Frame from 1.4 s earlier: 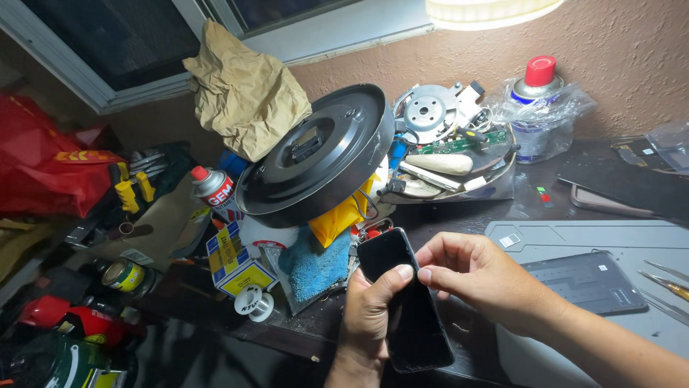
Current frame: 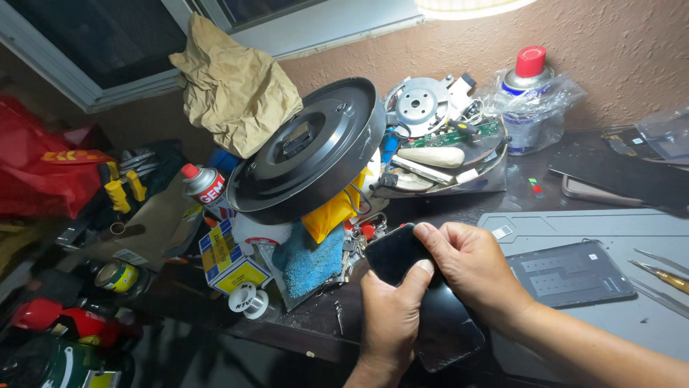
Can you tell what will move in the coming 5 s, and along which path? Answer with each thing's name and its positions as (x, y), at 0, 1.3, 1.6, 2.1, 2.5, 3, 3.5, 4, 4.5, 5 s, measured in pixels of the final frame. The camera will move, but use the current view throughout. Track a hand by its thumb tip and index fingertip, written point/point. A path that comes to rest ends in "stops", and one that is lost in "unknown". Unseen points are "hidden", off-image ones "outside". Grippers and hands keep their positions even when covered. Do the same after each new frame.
black smartphone: (424, 296) (423, 299) (416, 296) (407, 307) (397, 312) (407, 316) (405, 313) (409, 314) stops
left hand: (428, 258)/(427, 246) (433, 264)/(427, 247) (425, 260)/(415, 240) (416, 273)/(405, 252) (399, 279)/(399, 272) (417, 284)/(412, 264) (410, 276)/(409, 263) (417, 278)/(416, 267) stops
right hand: (419, 227)/(446, 263) (422, 227)/(454, 262) (420, 240)/(444, 266) (440, 221)/(430, 241) (415, 235)/(435, 260) (410, 260)/(416, 276) (409, 263)/(400, 268) (414, 271)/(407, 271) (411, 262)/(419, 276) (413, 262)/(421, 275)

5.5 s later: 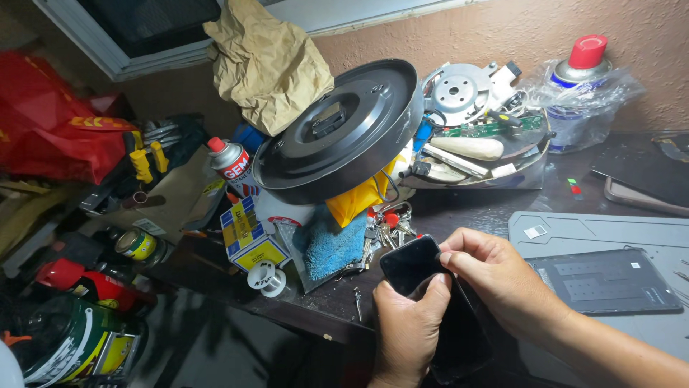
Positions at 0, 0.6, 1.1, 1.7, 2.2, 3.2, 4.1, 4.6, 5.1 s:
left hand: (449, 273)/(448, 262) (448, 274)/(448, 264) (450, 275)/(449, 262) (450, 273)/(452, 264) (450, 275)/(450, 264) (427, 273)/(424, 259) (455, 280)/(453, 263) (451, 278)/(446, 256) (445, 282)/(447, 262)
right hand: (442, 258)/(444, 265) (442, 261)/(444, 265) (441, 257)/(451, 268) (445, 263)/(445, 264) (444, 260)/(447, 266) (441, 248)/(450, 257) (438, 229)/(463, 264) (439, 240)/(455, 264) (479, 207)/(461, 232)

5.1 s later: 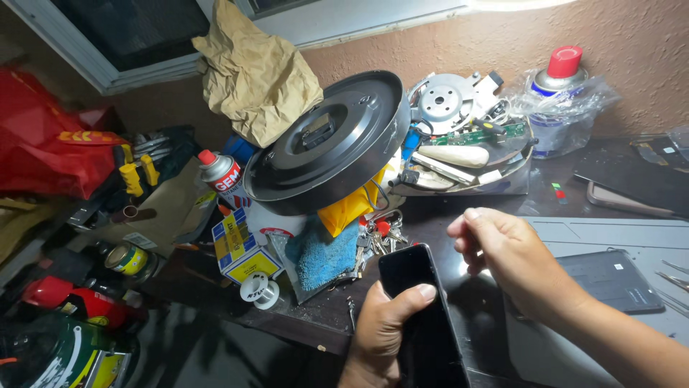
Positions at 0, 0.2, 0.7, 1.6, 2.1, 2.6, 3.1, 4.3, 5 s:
black smartphone: (423, 319) (417, 319) (427, 319) (428, 323) (404, 297) (392, 289) (405, 296) (392, 281) (387, 280)
left hand: (435, 288)/(437, 268) (426, 292)/(433, 289) (440, 292)/(443, 256) (463, 299)/(468, 279) (413, 258)/(417, 262) (384, 247)/(376, 235) (407, 250)/(383, 230) (389, 239)/(377, 231) (381, 234)/(358, 223)
right hand: (467, 212)/(451, 238) (441, 238)/(458, 254) (441, 244)/(426, 246) (442, 232)/(447, 260) (442, 231)/(461, 266) (422, 290)/(411, 287) (416, 258)/(448, 289) (426, 289)/(407, 273) (424, 291)/(400, 272)

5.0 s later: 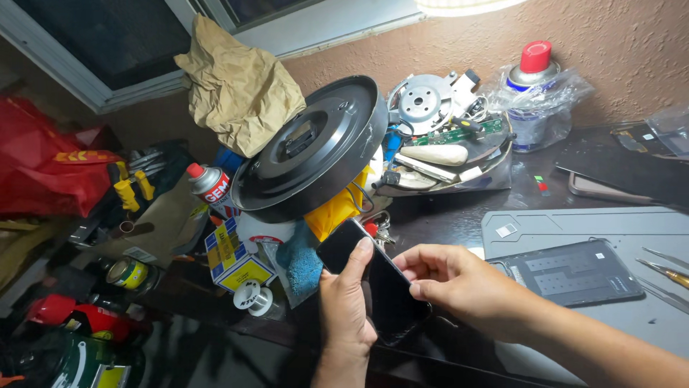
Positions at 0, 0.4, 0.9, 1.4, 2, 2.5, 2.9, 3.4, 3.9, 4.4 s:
black smartphone: (375, 282) (409, 294) (364, 276) (364, 270) (359, 266) (368, 264) (383, 276) (367, 279) (370, 278) (382, 280)
left hand: (365, 238)/(343, 228) (404, 249)/(374, 226) (344, 240)/(340, 232) (377, 259)/(368, 253) (369, 257)/(374, 268) (381, 254)/(384, 252) (398, 260)/(397, 257) (366, 269)/(374, 267) (377, 272)/(387, 272) (389, 271)/(393, 271)
right hand: (412, 292)/(388, 273) (417, 231)/(440, 273) (404, 285)/(382, 284) (402, 279)/(397, 284) (404, 285)/(389, 282) (405, 275)/(390, 276) (403, 253)/(438, 281) (411, 238)/(447, 273) (391, 281)/(404, 294) (419, 251)/(409, 255)

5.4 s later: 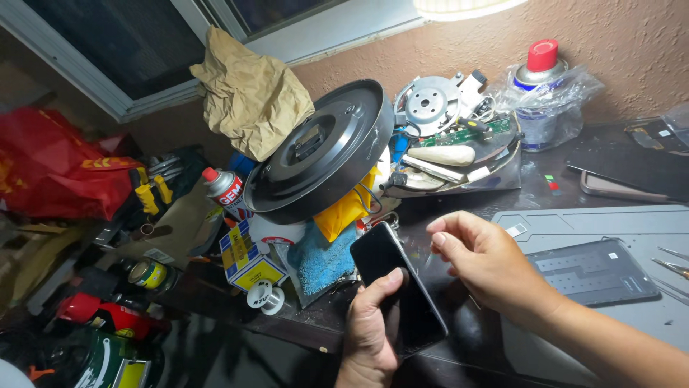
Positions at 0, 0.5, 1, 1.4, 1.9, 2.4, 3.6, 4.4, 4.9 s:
black smartphone: (398, 287) (404, 289) (401, 290) (398, 289) (400, 288) (401, 290) (385, 291) (370, 284) (373, 284)
left hand: (400, 272)/(403, 260) (410, 273)/(409, 253) (412, 275)/(411, 254) (407, 270)/(396, 249) (408, 270)/(403, 254) (408, 272)/(406, 252) (377, 276)/(393, 264) (385, 271)/(369, 248) (384, 273)/(386, 265)
right hand: (437, 237)/(427, 236) (411, 256)/(431, 284) (413, 258)/(440, 284) (417, 266)/(420, 280) (419, 265)/(421, 278) (454, 217)/(445, 241) (422, 272)/(394, 239) (421, 290)/(410, 292) (406, 275)/(432, 301)

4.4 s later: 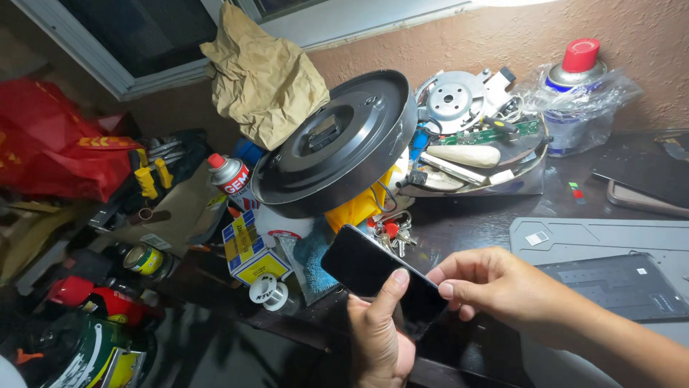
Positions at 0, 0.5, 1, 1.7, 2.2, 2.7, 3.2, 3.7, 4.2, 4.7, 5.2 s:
black smartphone: (384, 281) (386, 282) (387, 283) (389, 278) (392, 277) (384, 274) (390, 276) (371, 271) (377, 266) (364, 263) (388, 265)
left hand: (402, 270)/(384, 245) (401, 272)/(403, 263) (403, 270)/(395, 261) (403, 264)/(382, 254) (405, 259)/(390, 253) (398, 257)/(379, 243) (402, 259)/(389, 253) (383, 258)/(365, 238) (385, 249)/(378, 245) (365, 262)/(365, 250) (413, 347)/(435, 301)
right hand: (437, 291)/(424, 292) (420, 274)/(447, 303) (422, 270)/(452, 297) (420, 265)/(451, 293) (427, 265)/(458, 292) (429, 281)/(430, 289) (454, 241)/(450, 264) (423, 281)/(430, 298) (438, 258)/(436, 282) (432, 258)/(431, 271) (451, 249)/(438, 239)

